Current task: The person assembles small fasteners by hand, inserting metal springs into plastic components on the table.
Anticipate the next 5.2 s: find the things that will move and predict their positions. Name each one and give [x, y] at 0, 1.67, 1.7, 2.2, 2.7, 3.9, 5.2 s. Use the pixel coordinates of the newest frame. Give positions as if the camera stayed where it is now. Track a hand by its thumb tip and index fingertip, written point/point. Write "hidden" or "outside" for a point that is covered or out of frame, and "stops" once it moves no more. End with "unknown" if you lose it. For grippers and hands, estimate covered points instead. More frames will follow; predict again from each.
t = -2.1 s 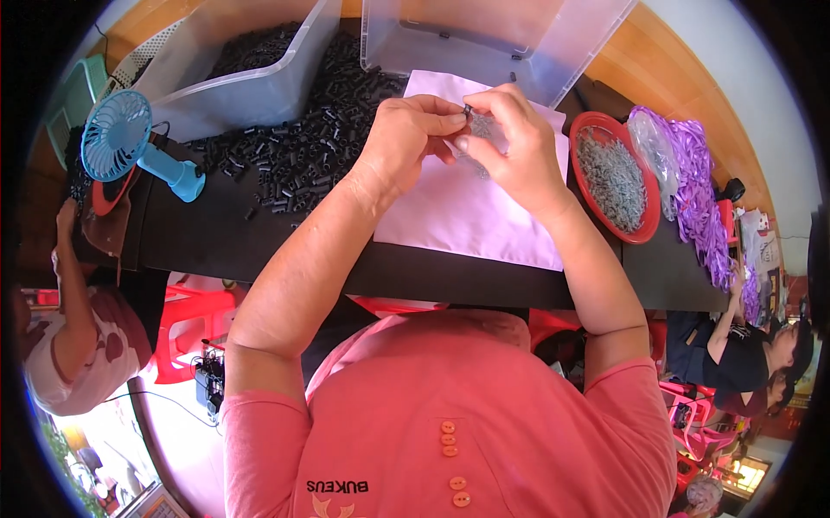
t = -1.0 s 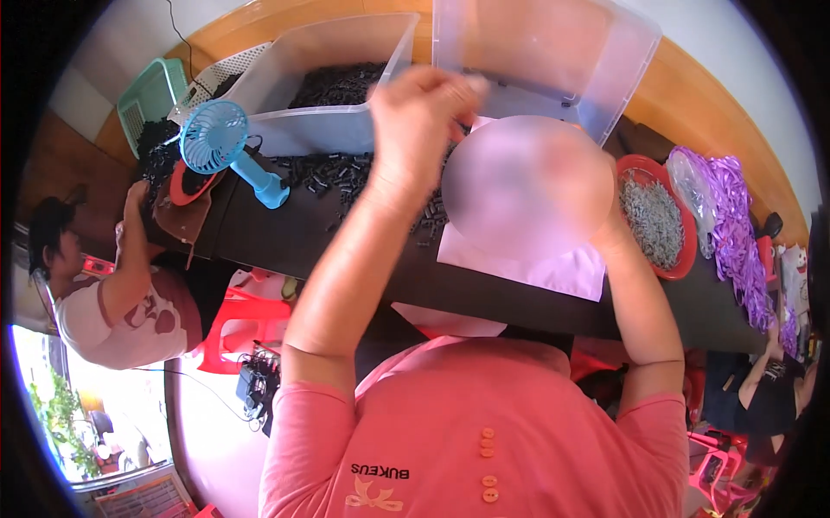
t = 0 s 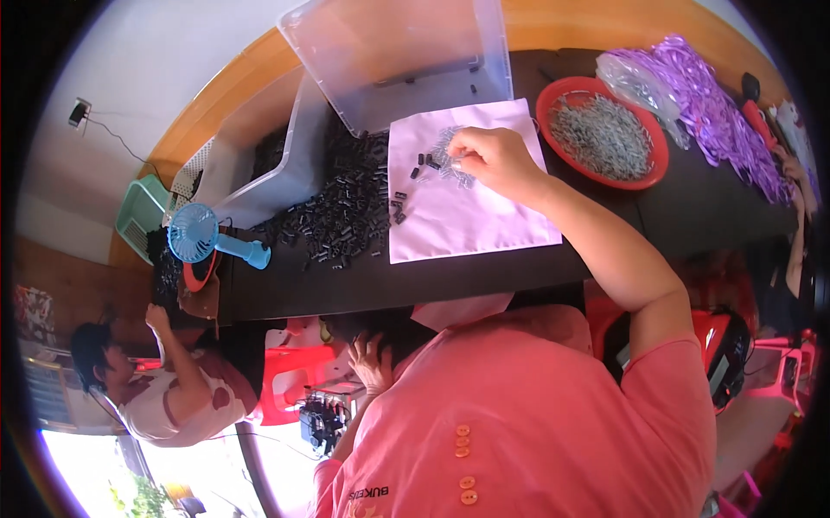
left hand: [390, 350]/[380, 335] [393, 308]/[395, 309] [392, 275]/[392, 274] [418, 182]/[418, 178] [427, 162]/[432, 167] [422, 163]/[420, 160] [441, 167]/[450, 164]

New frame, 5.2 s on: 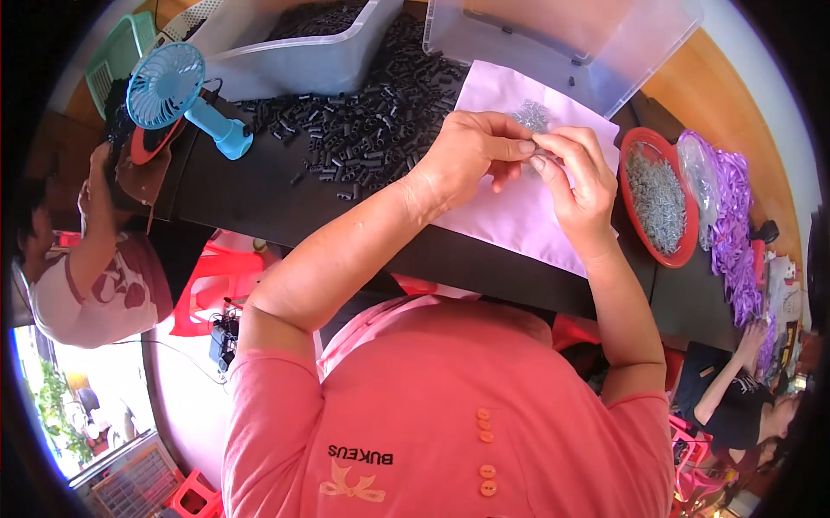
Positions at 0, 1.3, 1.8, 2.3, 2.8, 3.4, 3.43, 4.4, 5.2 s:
small black plastic fastener: [536, 150] [537, 151] [534, 157] [538, 156] [556, 221] [553, 237] stops
handful of black plastic parts: [450, 159] [450, 159] [450, 159] [450, 159] [450, 159] [450, 159] [450, 159] [457, 145] [459, 142]
left hand: [529, 145]/[535, 145] [528, 152]/[530, 153] [532, 162]/[531, 158] [535, 156]/[538, 154] [550, 230]/[556, 222] [545, 245]/[551, 236] stops
right hand: [542, 156]/[544, 140] [548, 148]/[548, 143] [545, 152]/[547, 148] [545, 163]/[546, 148] [532, 148]/[523, 137] [495, 134]/[488, 125] [491, 136]/[482, 127] [477, 139]/[464, 134] [472, 141]/[466, 138]

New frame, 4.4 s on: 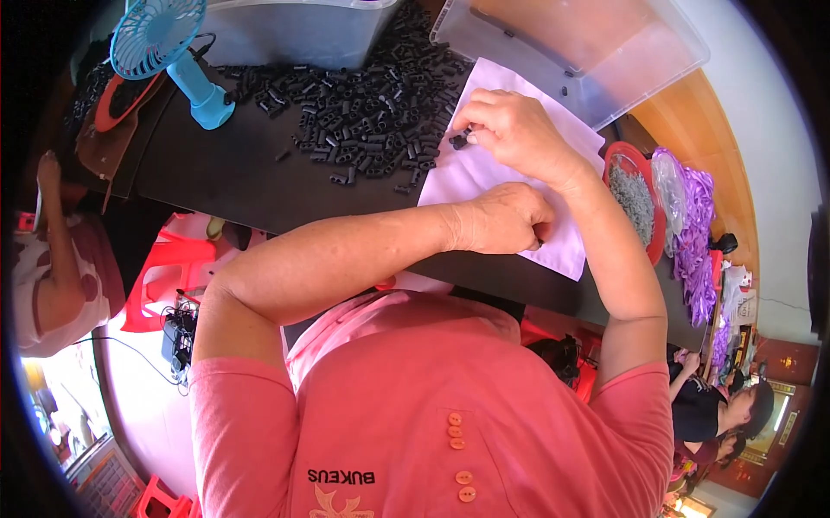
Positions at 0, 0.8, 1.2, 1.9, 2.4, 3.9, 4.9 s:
small black plastic fastener: [538, 241] [539, 238] [538, 238] [531, 148] [531, 148] [522, 144] [530, 152]
handful of black plastic parts: [459, 139] [458, 136] [476, 129] [511, 117] stops
left hand: [533, 248]/[538, 237] [531, 247]/[536, 238] [530, 246]/[537, 236] [525, 154]/[525, 151] [526, 157]/[523, 151] [516, 149]/[515, 147] [529, 133]/[525, 142]
right hand: [477, 135]/[465, 128] [470, 137]/[465, 132] [467, 132]/[460, 127] [542, 144]/[535, 132] [540, 147]/[537, 141] [515, 163]/[530, 141] [517, 161]/[547, 134]

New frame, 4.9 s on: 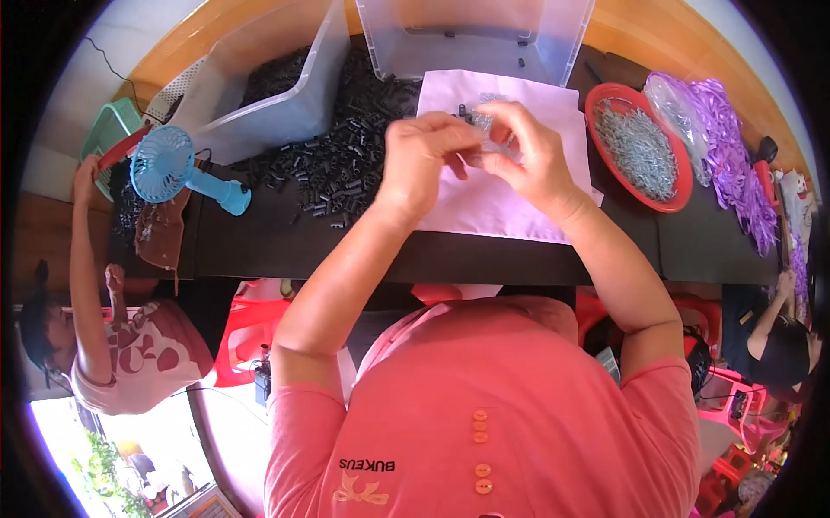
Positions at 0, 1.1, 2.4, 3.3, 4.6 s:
left hand: [470, 123]/[474, 133] [471, 143]/[469, 137] [468, 134]/[464, 126] [471, 136]/[467, 129] [484, 115]/[484, 127]
right hand: [479, 152]/[493, 115] [518, 114]/[520, 109] [514, 117]/[516, 114] [513, 121]/[516, 117] [504, 128]/[503, 116]

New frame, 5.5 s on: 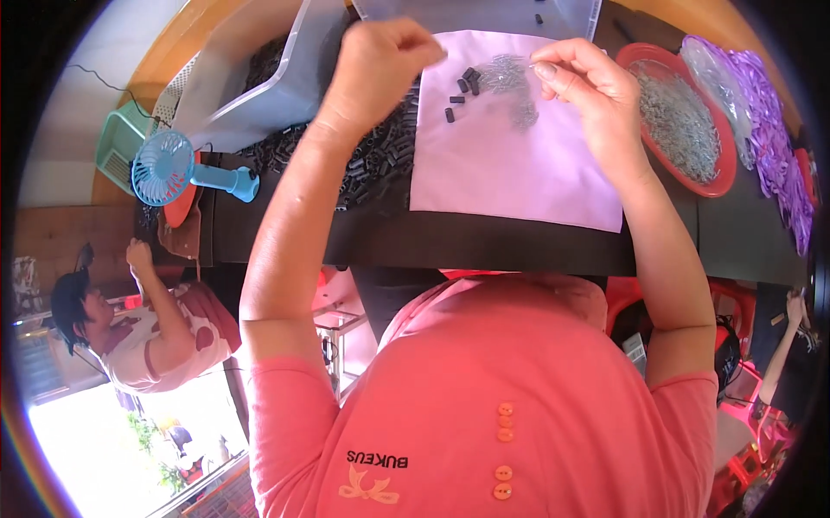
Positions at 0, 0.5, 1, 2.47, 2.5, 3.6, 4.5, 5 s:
small black plastic fastener: [469, 74] [471, 80] hidden [504, 88] [505, 90] [504, 88] [487, 68] [412, 30]
left hand: [428, 46]/[427, 48] [468, 73]/[458, 68] [461, 66]/[455, 62] [499, 88]/[504, 85] [500, 90]/[504, 87] [496, 89]/[503, 89] [473, 65]/[484, 66] [403, 23]/[417, 23]
right hand: [540, 70]/[537, 65] [533, 70]/[535, 69] [530, 75]/[534, 74] [524, 86]/[522, 83] [526, 86]/[526, 83] [520, 90]/[509, 79] [518, 93]/[515, 81] [521, 80]/[511, 68]

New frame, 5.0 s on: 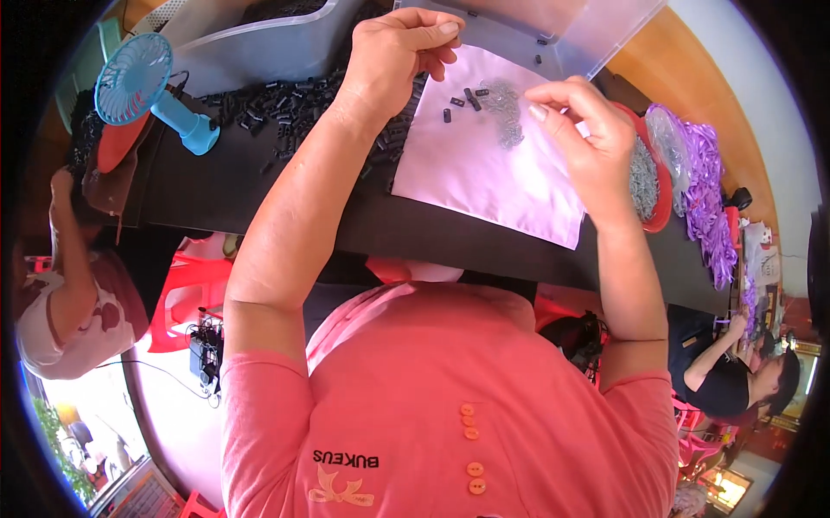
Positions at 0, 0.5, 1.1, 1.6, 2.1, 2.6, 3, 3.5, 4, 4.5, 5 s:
small black plastic fastener: [459, 31] hidden hidden hidden hidden [508, 104] [508, 113] stops
left hand: [454, 21]/[462, 27] [522, 65]/[520, 47] [545, 107]/[536, 94] [548, 110]/[533, 96] [524, 72]/[521, 57] [504, 111]/[506, 107] [504, 124]/[503, 114] stops
right hand: [539, 108]/[536, 95] [405, 169]/[381, 140] [350, 145]/[313, 117] [292, 162]/[272, 156] [410, 81]/[398, 71] [537, 98]/[526, 88] [524, 112]/[523, 99] [525, 111]/[524, 99] [526, 111]/[527, 98] [526, 116]/[518, 98] [521, 110]/[511, 103]

